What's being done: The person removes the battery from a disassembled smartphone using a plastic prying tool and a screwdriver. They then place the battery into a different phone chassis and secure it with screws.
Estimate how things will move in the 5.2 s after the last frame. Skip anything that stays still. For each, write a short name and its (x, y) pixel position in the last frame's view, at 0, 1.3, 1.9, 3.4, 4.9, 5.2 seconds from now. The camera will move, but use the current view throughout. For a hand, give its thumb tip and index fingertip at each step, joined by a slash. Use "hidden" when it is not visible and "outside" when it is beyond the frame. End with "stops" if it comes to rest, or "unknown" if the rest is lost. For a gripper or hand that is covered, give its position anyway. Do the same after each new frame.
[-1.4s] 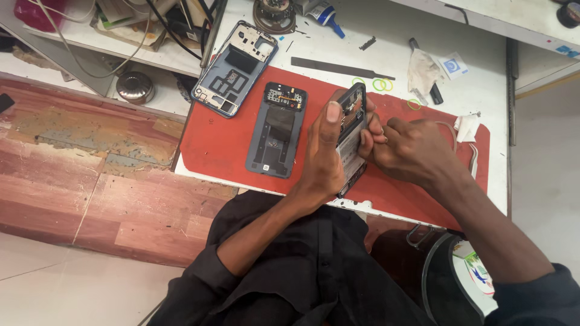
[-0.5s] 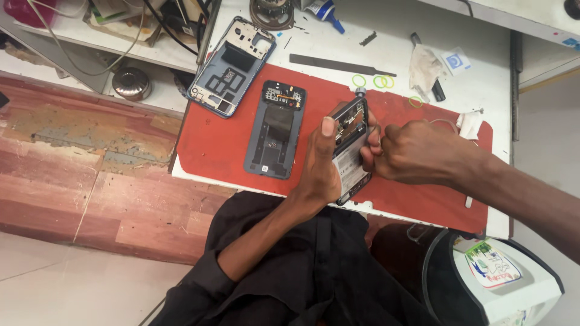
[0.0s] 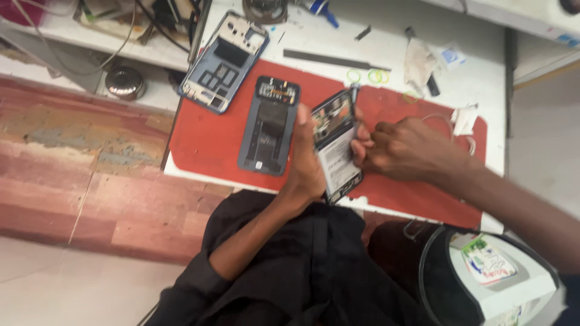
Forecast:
opened smartphone with exposed battery: (336, 147) (321, 144) (318, 150) (328, 147) stops
small black plastic prying pick: hidden hidden (411, 134) (362, 140) (355, 139) (357, 142)
left hand: (298, 112)/(353, 122) (258, 128)/(328, 117) (237, 119)/(328, 115) (354, 147)/(344, 104) (350, 144)/(333, 94) (350, 146)/(346, 100)
right hand: (362, 155)/(381, 153) (420, 124)/(420, 120) (418, 132)/(425, 126) (371, 149)/(379, 136) (365, 148)/(371, 139) (367, 151)/(368, 146)

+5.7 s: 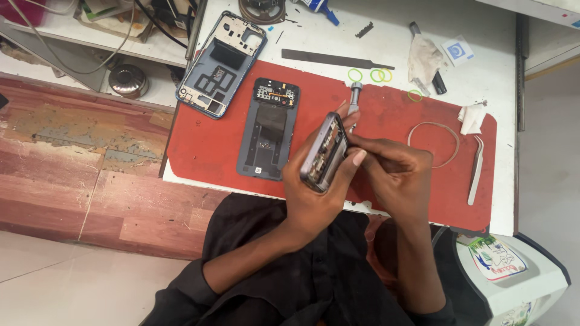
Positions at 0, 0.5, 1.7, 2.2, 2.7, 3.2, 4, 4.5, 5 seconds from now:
opened smartphone with exposed battery: (325, 152) (327, 158) (325, 147) (324, 148) (329, 150) (319, 152) (314, 156) (320, 153) (320, 154)
left hand: (364, 150)/(347, 102) (368, 162)/(364, 140) (347, 155)/(344, 106) (349, 156)/(348, 112) (354, 156)/(358, 125) (356, 148)/(348, 124) (349, 147)/(345, 132) (340, 158)/(344, 116) (339, 161)/(347, 119)
right hand: (359, 150)/(354, 135) (374, 156)/(373, 147) (366, 156)/(373, 145) (362, 157)/(367, 153) (366, 161)/(369, 152) (363, 163)/(362, 146) (357, 161)/(355, 151) (361, 160)/(367, 147) (356, 164)/(362, 161)

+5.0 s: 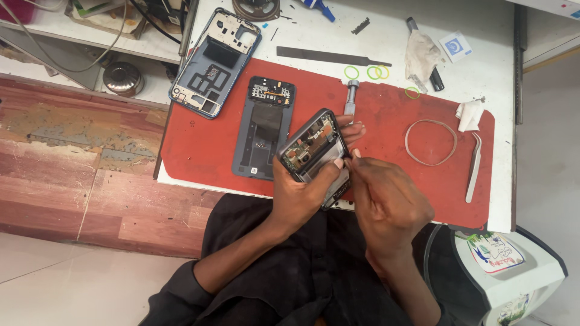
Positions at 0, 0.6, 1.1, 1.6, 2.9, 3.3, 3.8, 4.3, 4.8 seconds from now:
opened smartphone with exposed battery: (316, 154) (314, 156) (317, 154) (313, 158) (312, 155) (309, 149) (305, 149) (318, 120) (310, 115)
small black plastic prying pick: (348, 156) hidden hidden hidden (374, 138) stops
left hand: (336, 161)/(344, 119) (352, 158)/(350, 127) (354, 166)/(352, 136) (362, 168)/(354, 135) (300, 126)/(334, 121) (291, 124)/(332, 119) (340, 137)/(334, 118) (353, 122)/(355, 105) (339, 114)/(338, 78)
right hand: (353, 164)/(359, 161) (348, 169)/(356, 169) (353, 163)/(359, 149) (358, 165)/(355, 152) (382, 143)/(386, 129) (337, 177)/(357, 150) (347, 157)/(359, 143) (350, 134)/(356, 129) (345, 145)/(357, 120)

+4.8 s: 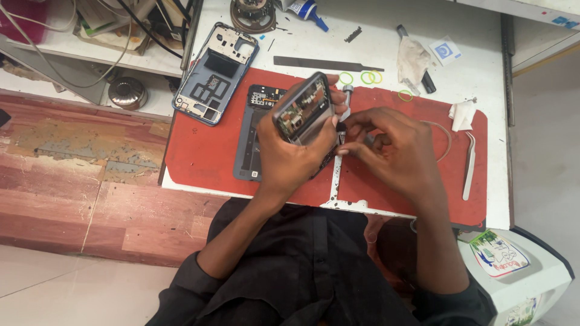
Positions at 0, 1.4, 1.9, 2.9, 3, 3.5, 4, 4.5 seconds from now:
opened smartphone with exposed battery: (307, 118) (305, 117) (316, 150) (320, 133) (319, 136) (314, 136) (307, 134) (306, 144)
left hand: (335, 117)/(332, 82) (338, 114)/(337, 96) (323, 115)/(344, 107) (269, 72)/(348, 83) (275, 57)/(348, 76) (270, 63)/(327, 80) (257, 62)/(317, 85) (263, 79)/(319, 94)
right hand: (341, 147)/(352, 123) (333, 135)/(342, 125) (343, 160)/(351, 158) (342, 129)/(351, 140) (340, 132)/(355, 149) (338, 133)/(358, 144) (349, 135)/(347, 128) (364, 132)/(351, 130)

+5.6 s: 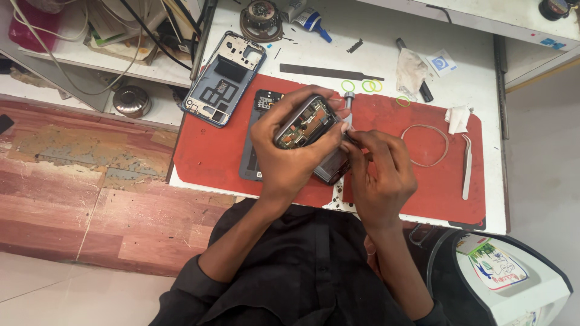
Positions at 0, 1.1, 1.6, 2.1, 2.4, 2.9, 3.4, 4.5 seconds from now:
opened smartphone with exposed battery: (313, 134) (325, 153) (322, 154) (315, 136) (313, 132) (296, 123) (304, 135) (305, 133)
small black plastic prying pick: hidden hidden hidden hidden hidden (365, 141) (355, 133) (334, 136)
left hand: (340, 122)/(328, 90) (300, 133)/(341, 118) (262, 133)/(337, 119) (280, 87)/(330, 81) (284, 82)/(326, 81) (333, 125)/(262, 85) (335, 135)/(278, 84) (326, 139)/(285, 95)
right hand: (347, 139)/(357, 132) (349, 155)/(365, 165) (324, 172)/(353, 140) (340, 128)/(360, 141) (329, 130)/(347, 134) (366, 147)/(378, 131) (363, 139)/(365, 126) (338, 147)/(343, 136)

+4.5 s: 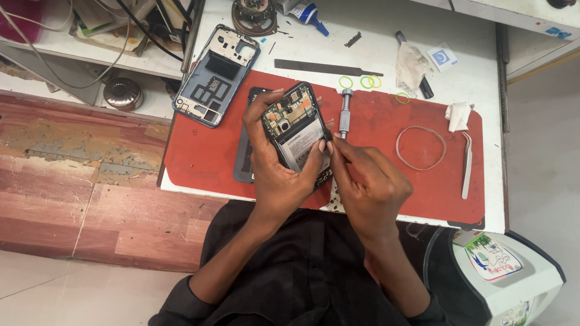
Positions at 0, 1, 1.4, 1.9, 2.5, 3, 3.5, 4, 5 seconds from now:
opened smartphone with exposed battery: (299, 134) (304, 133) (307, 137) (310, 135) (315, 138) (315, 139) (315, 142) (312, 140) (331, 147)
small black plastic prying pick: (330, 136) (331, 134) (333, 135) (337, 133) (344, 140) hidden hidden hidden hidden
left hand: (321, 140)/(277, 94) (322, 142)/(288, 96) (321, 148)/(292, 104) (328, 148)/(304, 108) (353, 143)/(320, 98) (350, 145)/(344, 131) (352, 145)/(347, 144) (352, 143)/(345, 130) (364, 153)/(347, 153)
right hand: (334, 147)/(339, 136) (334, 147)/(339, 139) (336, 146)/(339, 143) (347, 142)/(346, 136) (348, 147)/(346, 145) (348, 146)/(345, 144) (348, 146)/(345, 147) (353, 147)/(354, 140) (357, 152)/(353, 141)

